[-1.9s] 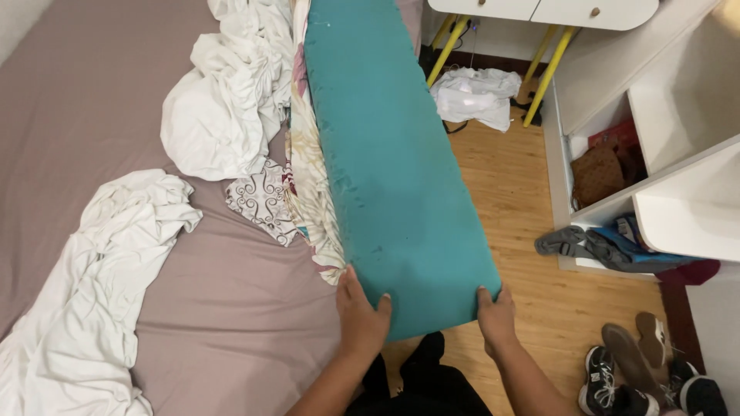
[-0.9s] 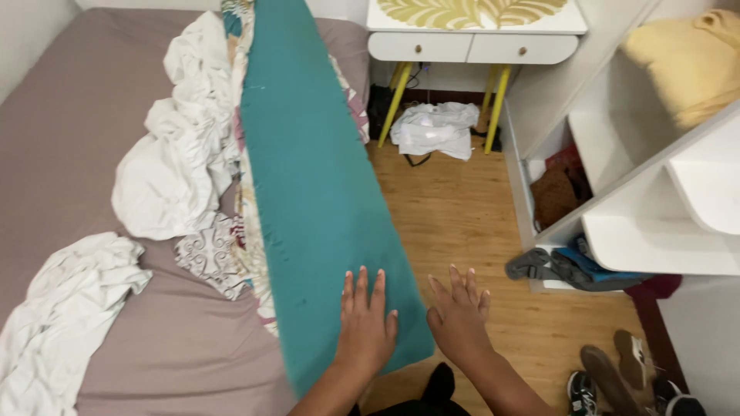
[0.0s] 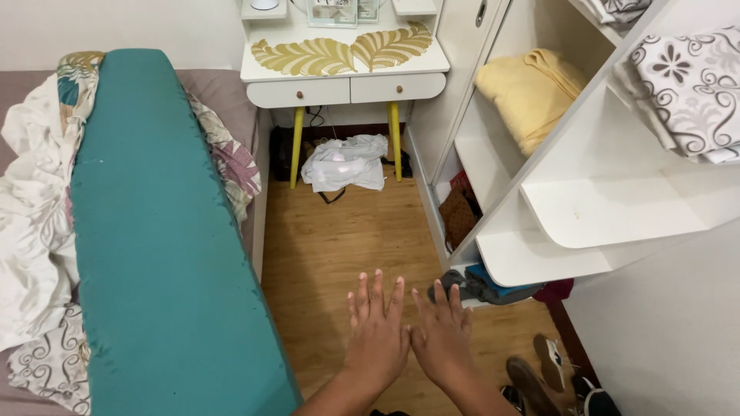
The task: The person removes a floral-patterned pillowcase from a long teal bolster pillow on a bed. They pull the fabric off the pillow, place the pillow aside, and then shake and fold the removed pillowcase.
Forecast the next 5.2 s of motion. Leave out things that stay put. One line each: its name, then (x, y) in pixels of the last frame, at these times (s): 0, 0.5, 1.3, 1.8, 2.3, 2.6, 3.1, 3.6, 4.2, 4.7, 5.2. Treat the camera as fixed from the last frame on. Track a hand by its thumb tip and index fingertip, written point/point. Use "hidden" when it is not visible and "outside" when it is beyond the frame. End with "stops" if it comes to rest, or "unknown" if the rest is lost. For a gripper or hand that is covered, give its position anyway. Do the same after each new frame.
left hand: (407, 328)/(397, 281) (431, 295)/(426, 250) (382, 199)/(377, 160) (319, 172)/(302, 142) (291, 157)/(261, 137) (289, 138)/(258, 122) (263, 132)/(229, 115) (213, 110)/(179, 107) (155, 114)/(121, 116) (130, 145)/(94, 153) (100, 137)/(86, 136)
right hand: (414, 330)/(417, 291) (440, 303)/(442, 263) (396, 209)/(397, 176) (330, 171)/(322, 139) (296, 157)/(274, 132) (294, 140)/(269, 117) (276, 132)/(248, 114) (243, 124)/(214, 109) (194, 127)/(169, 116) (175, 143)/(150, 141) (128, 135)/(106, 135)

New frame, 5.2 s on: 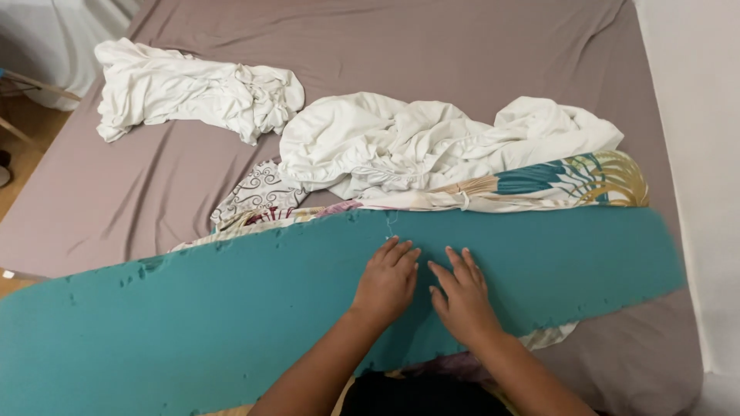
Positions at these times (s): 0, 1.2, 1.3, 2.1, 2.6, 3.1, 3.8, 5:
long teal foam bolster pillow: (312, 306) (355, 294) (358, 295) (375, 298) (386, 287) (414, 282) (437, 287) (449, 281)
floral-patterned pillowcase: (457, 196) (491, 151) (489, 151) (467, 165) (484, 159) (469, 177) (478, 176) (493, 164)
left hand: (413, 267)/(416, 249) (462, 217)/(459, 198) (468, 209)/(457, 190) (480, 216)/(466, 189) (550, 211)/(501, 190) (547, 215)/(503, 202) (534, 209)/(490, 198) (533, 206)/(493, 193)
right hand: (433, 292)/(431, 265) (498, 179)/(492, 175) (509, 167)/(505, 168) (539, 161)/(546, 176) (540, 162)/(544, 177) (617, 129)/(609, 134) (627, 157)/(630, 158) (617, 150)/(614, 158)

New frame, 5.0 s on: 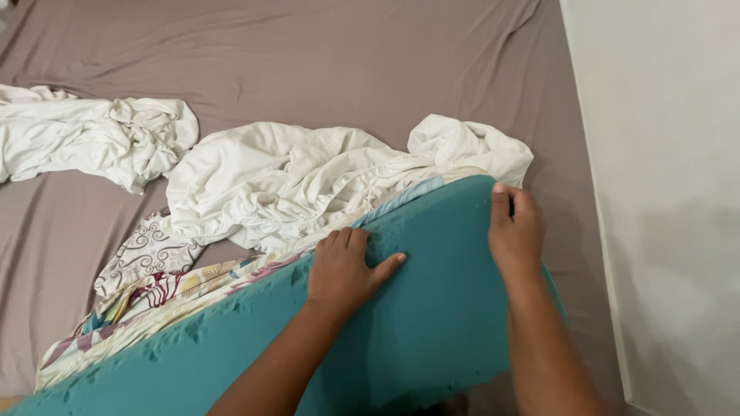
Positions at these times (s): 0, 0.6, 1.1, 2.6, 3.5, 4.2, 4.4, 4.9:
long teal foam bolster pillow: (324, 341) (370, 329) (402, 319) (425, 281) (429, 296) (435, 303) (422, 301) (382, 296)
floral-patterned pillowcase: (295, 251) (285, 262) (286, 266) (293, 253) (265, 290) (230, 297) (242, 294) (206, 291)
left hand: (401, 259)/(364, 241) (464, 184)/(464, 158) (454, 142)/(447, 145) (448, 122)/(441, 126) (513, 242)/(496, 247) (484, 256)/(479, 251) (484, 257)/(478, 250) (493, 272)/(484, 261)
right hand: (495, 186)/(500, 190) (520, 217)/(511, 229) (521, 220)/(515, 232) (525, 224)/(518, 220) (509, 246)/(493, 233) (476, 211)/(470, 202) (454, 177)/(442, 166) (468, 161)/(467, 159)

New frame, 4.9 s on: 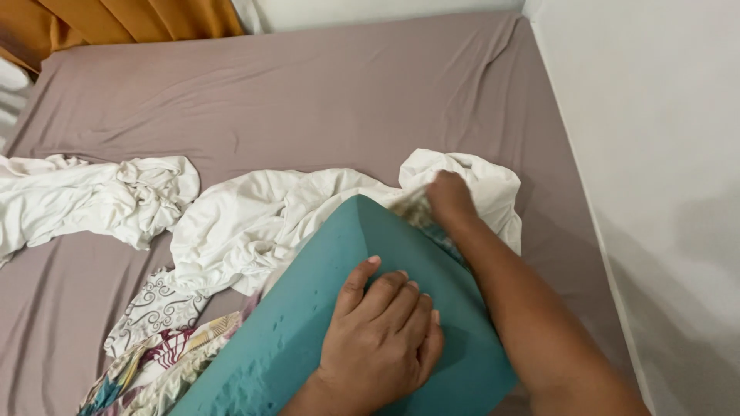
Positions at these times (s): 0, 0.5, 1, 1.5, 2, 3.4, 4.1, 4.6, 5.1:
long teal foam bolster pillow: (318, 352) (314, 383) (317, 399) outside outside outside hidden hidden hidden
floral-patterned pillowcase: (185, 358) (172, 382) outside outside outside outside outside outside hidden
left hand: (432, 313)/(424, 303) (416, 294)/(407, 293) (342, 290)/(337, 294) outside outside unknown
right hand: (438, 195)/(438, 192) (442, 245)/(440, 251) (464, 278)/(449, 283) (418, 283)/(396, 290) (291, 371)/(260, 357) outside outside outside outside

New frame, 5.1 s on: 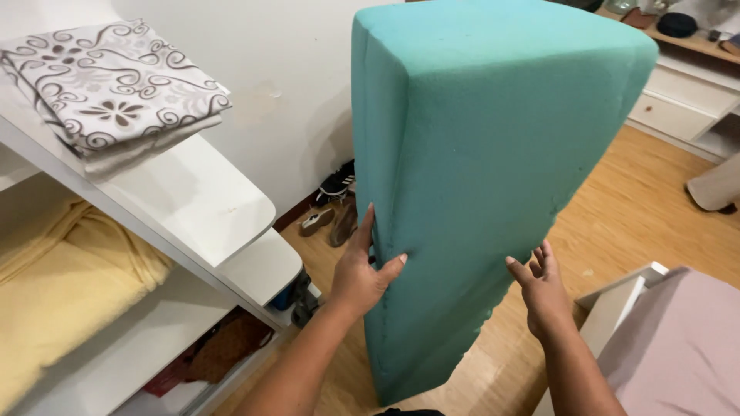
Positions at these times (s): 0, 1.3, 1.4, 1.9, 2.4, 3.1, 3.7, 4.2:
long teal foam bolster pillow: (468, 214) (369, 135) (365, 143) (346, 160) (326, 146) (311, 158) (292, 158) (273, 164)
left hand: (404, 258)/(366, 203) (349, 152)/(293, 139) (342, 160)/(290, 145) (320, 177)/(273, 173) (279, 131)/(238, 130) (246, 108)/(213, 114) (222, 104)/(189, 113) (204, 100)/(178, 112)
right hand: (511, 258)/(546, 240) (438, 132)/(431, 122) (431, 137)/(425, 128) (392, 152)/(394, 141) (353, 124)/(362, 116) (320, 103)/(332, 98) (295, 90)/(307, 86) (278, 95)/(293, 89)

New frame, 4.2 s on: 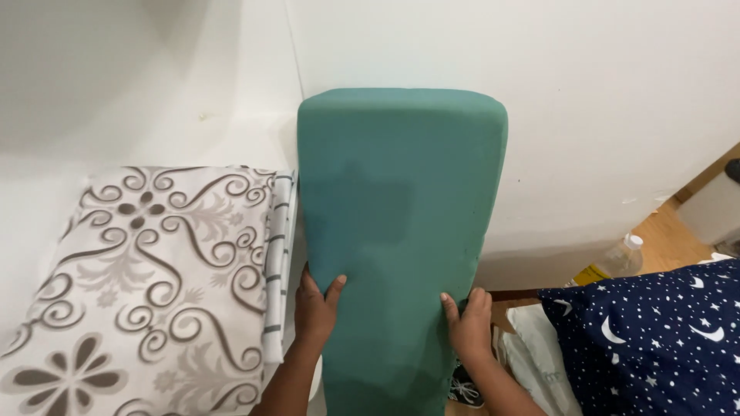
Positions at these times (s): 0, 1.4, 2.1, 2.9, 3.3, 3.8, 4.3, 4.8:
long teal foam bolster pillow: (393, 283) (405, 273) (405, 273) (405, 273) (405, 273) (405, 273) hidden hidden
left hand: (345, 275)/(311, 260) outside/(368, 371) outside outside outside outside outside outside
right hand: (443, 296)/(467, 295) outside/(428, 377) outside outside outside outside outside outside

